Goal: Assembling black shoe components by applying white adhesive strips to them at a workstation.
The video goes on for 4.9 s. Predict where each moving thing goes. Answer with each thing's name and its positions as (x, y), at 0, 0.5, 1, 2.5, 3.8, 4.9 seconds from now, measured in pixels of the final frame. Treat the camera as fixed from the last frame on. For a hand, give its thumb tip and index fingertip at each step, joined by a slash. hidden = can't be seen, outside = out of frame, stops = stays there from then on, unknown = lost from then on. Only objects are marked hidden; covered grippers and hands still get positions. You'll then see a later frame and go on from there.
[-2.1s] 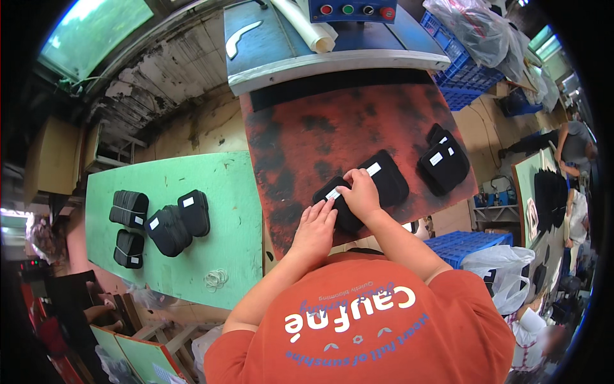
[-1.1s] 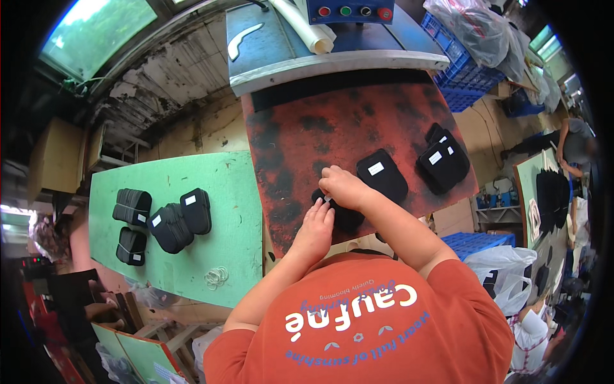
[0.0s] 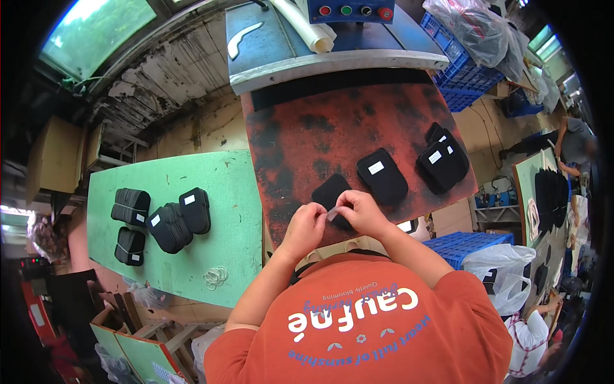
white adhesive strip: (333, 213) (329, 192) (330, 191) hidden hidden hidden
right hand: (337, 208)/(339, 208) (334, 188)/(336, 188) (334, 189)/(340, 181) (328, 194)/(327, 192) (340, 192)/(340, 193) (335, 188)/(338, 189)

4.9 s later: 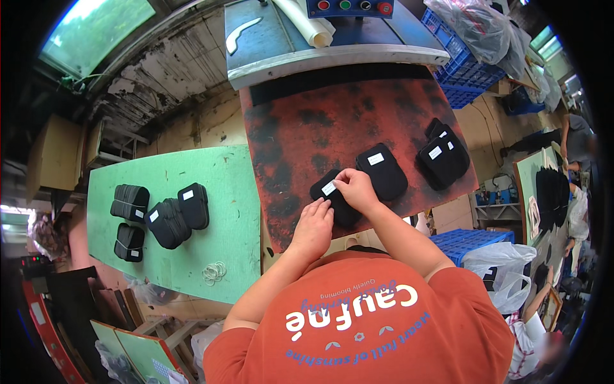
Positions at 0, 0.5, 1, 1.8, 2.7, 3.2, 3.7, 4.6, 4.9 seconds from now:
white adhesive strip: hidden hidden hidden (332, 187) (332, 198) (332, 205) (333, 189) stops
right hand: (333, 183)/(337, 184) (333, 183)/(337, 183) (335, 183)/(342, 174) (360, 164)/(359, 158) (330, 183)/(330, 181) (334, 201)/(336, 199) (336, 184)/(337, 185) (335, 186)/(336, 186) (336, 187)/(339, 181)

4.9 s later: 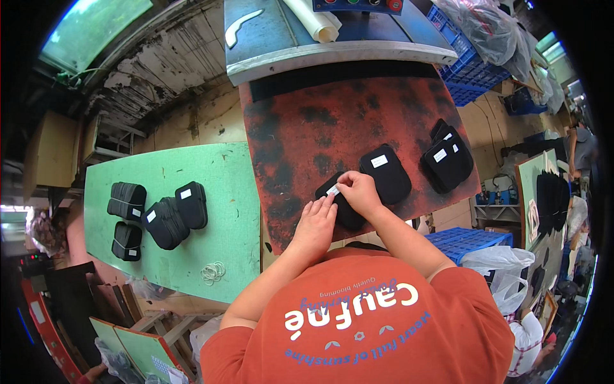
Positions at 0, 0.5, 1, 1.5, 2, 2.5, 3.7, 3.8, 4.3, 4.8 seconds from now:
white adhesive strip: (333, 191) (335, 190) (349, 190) (384, 161) (384, 161) (384, 161) (384, 161) (384, 161) (384, 161) hidden
white adhesive strip: hidden hidden hidden (330, 193) (341, 184) (335, 209) (334, 189) (334, 189) (345, 187) (386, 161)
left hand: (329, 224)/(332, 206) (328, 224)/(331, 205) (327, 213)/(324, 188) (328, 224)/(329, 208) (333, 217)/(326, 201) (327, 216)/(326, 211) (336, 226)/(335, 203) (337, 225)/(335, 202) (331, 230)/(331, 213) (332, 228)/(334, 211)
right hand: (338, 186)/(341, 180) (340, 184)/(346, 175) (358, 175)/(364, 174) (333, 192)/(331, 189) (340, 181)/(342, 182) (340, 206)/(342, 207) (338, 185)/(348, 174) (339, 186)/(348, 176) (354, 177)/(360, 176) (337, 191)/(336, 187)

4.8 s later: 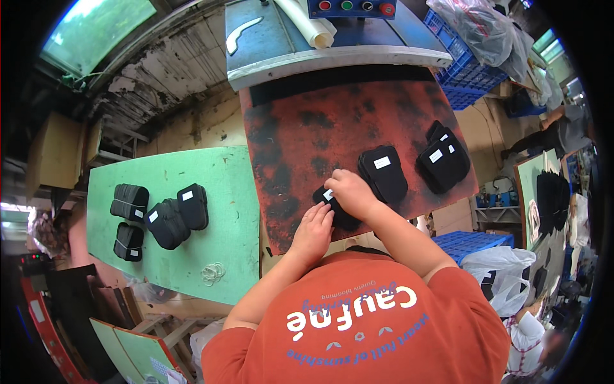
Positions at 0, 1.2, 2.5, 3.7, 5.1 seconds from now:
stack of black shoe pieces: (443, 162) (443, 162) (443, 162) (428, 168) (462, 154)
left hand: (330, 230)/(331, 213) (326, 225)/(328, 208) (313, 209)/(304, 193) (396, 177)/(376, 164) (408, 118)/(410, 121)
right hand: (334, 193)/(333, 189) (336, 188)/(339, 188) (341, 183)/(346, 177) (418, 159)/(429, 148) (463, 158)/(445, 145)

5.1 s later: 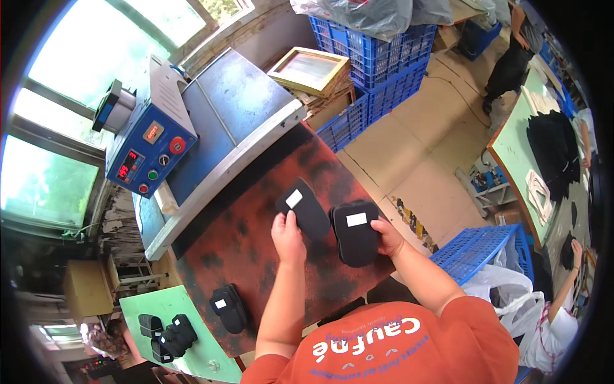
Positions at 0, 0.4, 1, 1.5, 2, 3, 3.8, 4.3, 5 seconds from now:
stack of black shoe pieces: (357, 233) (363, 237) (364, 204) (360, 210) (364, 203) (384, 204) (398, 208) (405, 212) (414, 214)
black shoe piece: (304, 208) (294, 157) (288, 148) stops
black shoe piece: hidden hidden (308, 168) (299, 158) stops
black shoe piece: hidden hidden hidden hidden (317, 183) (310, 169) stops
black shoe piece: hidden hidden hidden hidden hidden (342, 211) (336, 196) stops
black shoe piece: hidden hidden hidden hidden hidden hidden (353, 224) (348, 210) (348, 210)
black shoe piece: hidden hidden hidden hidden hidden hidden hidden (364, 237) (360, 223)
left hand: (290, 211)/(294, 212) (280, 158)/(279, 160) (288, 169)/(287, 168) (294, 174)/(285, 171) (299, 183)/(294, 182) (321, 205)/(315, 200) (330, 219)/(324, 215) (344, 236)/(336, 230) (354, 251)/(347, 246)
right hand: (372, 226)/(350, 212) (379, 233)/(352, 225) (376, 200)/(359, 195) (372, 204)/(360, 195) (375, 198)/(365, 187) (401, 200)/(386, 187) (410, 204)/(397, 192) (418, 205)/(403, 192) (428, 206)/(414, 194)

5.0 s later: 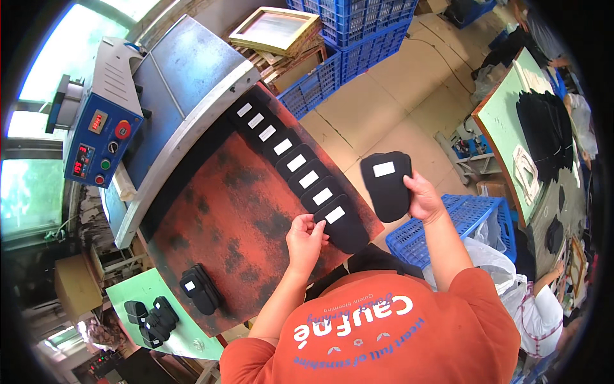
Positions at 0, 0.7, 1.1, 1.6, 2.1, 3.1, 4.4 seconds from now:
stack of black shoe pieces: (388, 185) (288, 189) (286, 166) (291, 166) (299, 168) hidden hidden
stack of black shoe pieces: (200, 289) (200, 289) (200, 289) (200, 289) (200, 289) (200, 289) (286, 259)
black shoe piece: (343, 226) (331, 230) stops
black shoe piece: hidden (221, 152) (215, 141) stops
black shoe piece: hidden hidden (233, 163) (223, 153) stops
black shoe piece: hidden hidden hidden (250, 175) (235, 164) stops
black shoe piece: hidden hidden hidden hidden (258, 187) (247, 178) (247, 178)
left hand: (323, 223)/(315, 218) (209, 157)/(206, 159) (220, 163)/(218, 159) (231, 174)/(228, 171) (243, 186)/(235, 179) (269, 210)/(259, 203) (266, 262)/(252, 251)
right hand: (404, 177)/(390, 162) (302, 174)/(296, 159) (306, 143)/(281, 145) (315, 141)/(290, 143) (317, 147)/(298, 148) (295, 199)/(296, 178) (303, 246)/(285, 238)

